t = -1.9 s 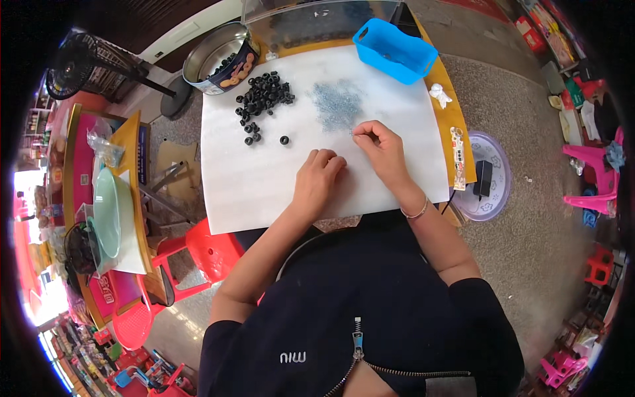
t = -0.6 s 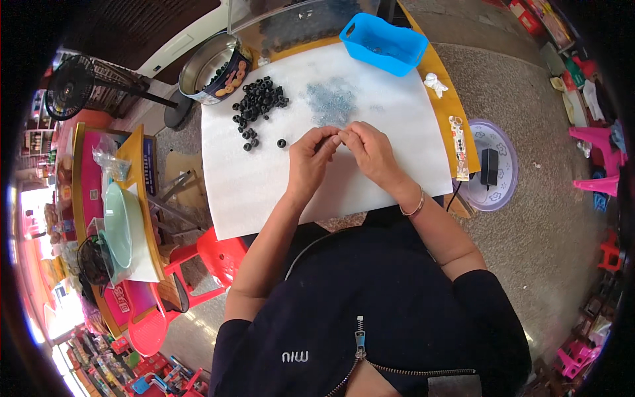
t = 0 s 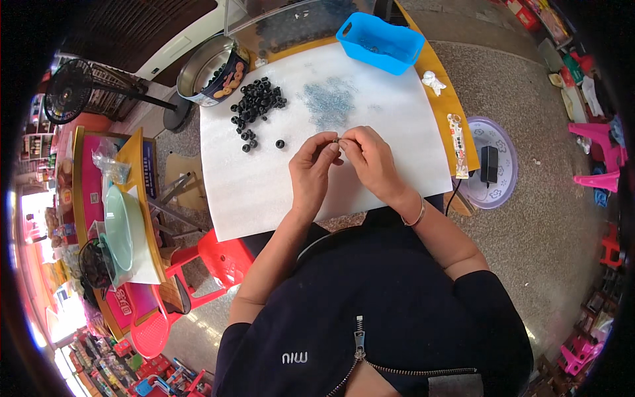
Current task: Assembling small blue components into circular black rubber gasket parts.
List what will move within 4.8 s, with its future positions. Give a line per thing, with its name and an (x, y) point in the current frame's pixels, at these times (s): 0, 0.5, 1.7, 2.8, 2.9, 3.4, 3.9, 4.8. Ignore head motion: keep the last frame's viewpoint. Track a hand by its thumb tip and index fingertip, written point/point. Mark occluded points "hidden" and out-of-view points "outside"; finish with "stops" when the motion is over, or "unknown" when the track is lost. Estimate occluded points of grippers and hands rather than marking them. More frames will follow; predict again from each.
left hand: (334, 146)/(336, 136) (333, 145)/(337, 138) (338, 145)/(338, 141) (340, 154)/(338, 149) stops

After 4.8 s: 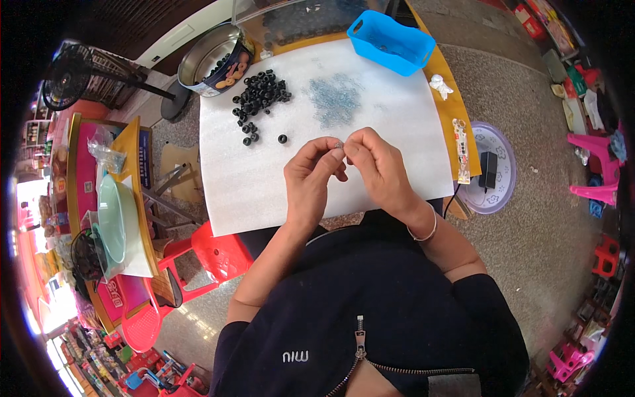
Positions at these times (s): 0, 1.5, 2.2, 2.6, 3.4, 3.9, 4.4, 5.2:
small blue spring: (341, 145) (347, 142) (343, 143) (344, 149) (348, 157) (349, 155) hidden hidden
left hand: (337, 151)/(342, 146) (338, 146)/(336, 142) (340, 147)/(342, 140) (337, 152)/(346, 148) (338, 150)/(350, 162) (344, 156)/(346, 153) (337, 155)/(348, 163) (347, 163)/(346, 157)
right hand: (348, 148)/(352, 151) (352, 143)/(353, 149) (352, 142)/(352, 151) (347, 152)/(340, 137) (358, 154)/(351, 151) (359, 156)/(355, 151) (356, 161)/(348, 154) (353, 153)/(357, 155)

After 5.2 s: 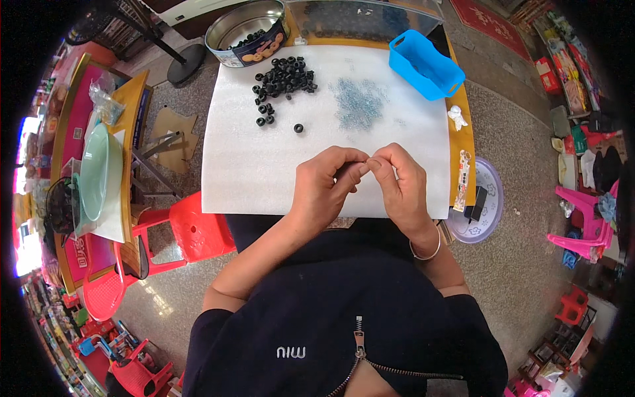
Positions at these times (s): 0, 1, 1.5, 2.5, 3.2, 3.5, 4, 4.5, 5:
black rubber ring: (298, 128) (298, 128) (298, 128) (298, 128) (298, 128) (298, 128) (299, 130) (290, 148) (305, 138)
small blue spring: hidden (365, 161) (362, 158) (381, 151) hidden hidden hidden hidden hidden
left hand: (365, 167)/(364, 161) (360, 162)/(363, 159) (357, 158)/(360, 156) (358, 159)/(357, 158) (321, 142)/(326, 133) (276, 146)/(276, 140) (299, 133)/(300, 127) (283, 148)/(296, 138) (300, 138)/(311, 131)
right hand: (374, 159)/(376, 162) (372, 159)/(370, 160) (373, 162)/(370, 158) (385, 156)/(385, 150) (395, 160)/(395, 150) (391, 167)/(393, 157) (390, 168)/(390, 159) (393, 168)/(392, 159) (314, 135)/(311, 131)

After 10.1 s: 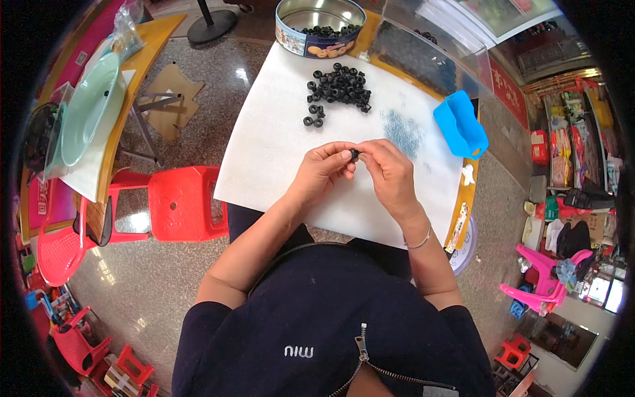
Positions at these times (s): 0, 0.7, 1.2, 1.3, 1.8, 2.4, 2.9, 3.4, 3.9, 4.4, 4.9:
black rubber ring: (354, 154) (356, 161) hidden hidden hidden (349, 155) (345, 153) (357, 174) (368, 188) (376, 191) (374, 193)
small black pin: hidden hidden hidden hidden hidden hidden (355, 154) (367, 173) (380, 190) (388, 193) (388, 198)
left hand: (348, 152)/(357, 148) (354, 157)/(361, 156) (348, 153)/(355, 147) (348, 154)/(354, 146) (350, 155)/(358, 153) (343, 154)/(352, 146) (339, 148)/(351, 148) (355, 167)/(364, 164) (365, 189)/(369, 178) (374, 197)/(376, 179) (377, 198)/(377, 190)
right hand: (367, 156)/(360, 147) (365, 168)/(360, 154) (362, 164)/(357, 151) (361, 162)/(358, 150) (356, 156)/(350, 147) (366, 159)/(361, 148) (360, 162)/(356, 150) (368, 179)/(368, 169) (384, 195)/(384, 182) (393, 199)/(395, 188) (393, 202)/(395, 197)

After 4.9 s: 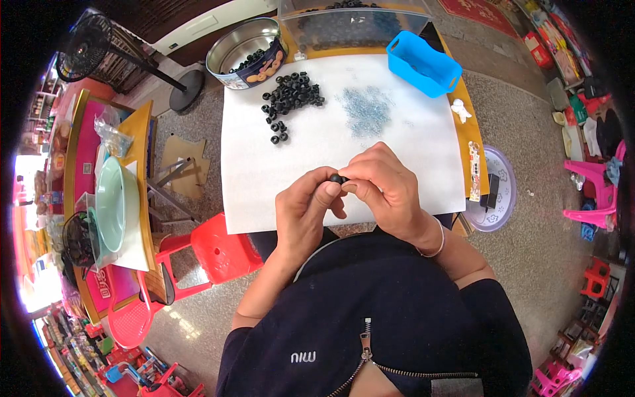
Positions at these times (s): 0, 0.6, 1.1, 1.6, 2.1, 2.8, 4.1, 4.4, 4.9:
black rubber ring: (335, 180) (331, 176) (334, 179) (332, 177) (332, 181) (331, 179) (325, 174) (330, 170) (326, 162)
left hand: (336, 183)/(341, 175) (333, 181)/(333, 168) (325, 175)/(340, 175) (324, 176)/(336, 170) (326, 181)/(335, 170) (327, 180)/(336, 170) (329, 175)/(333, 165) (328, 169)/(343, 164) (315, 157)/(338, 160)
right hand: (352, 181)/(348, 176) (346, 180)/(344, 171) (346, 183)/(341, 178) (349, 177)/(339, 167) (351, 180)/(342, 173) (347, 185)/(337, 174) (336, 173)/(321, 160) (339, 166)/(322, 159) (327, 171)/(316, 154)

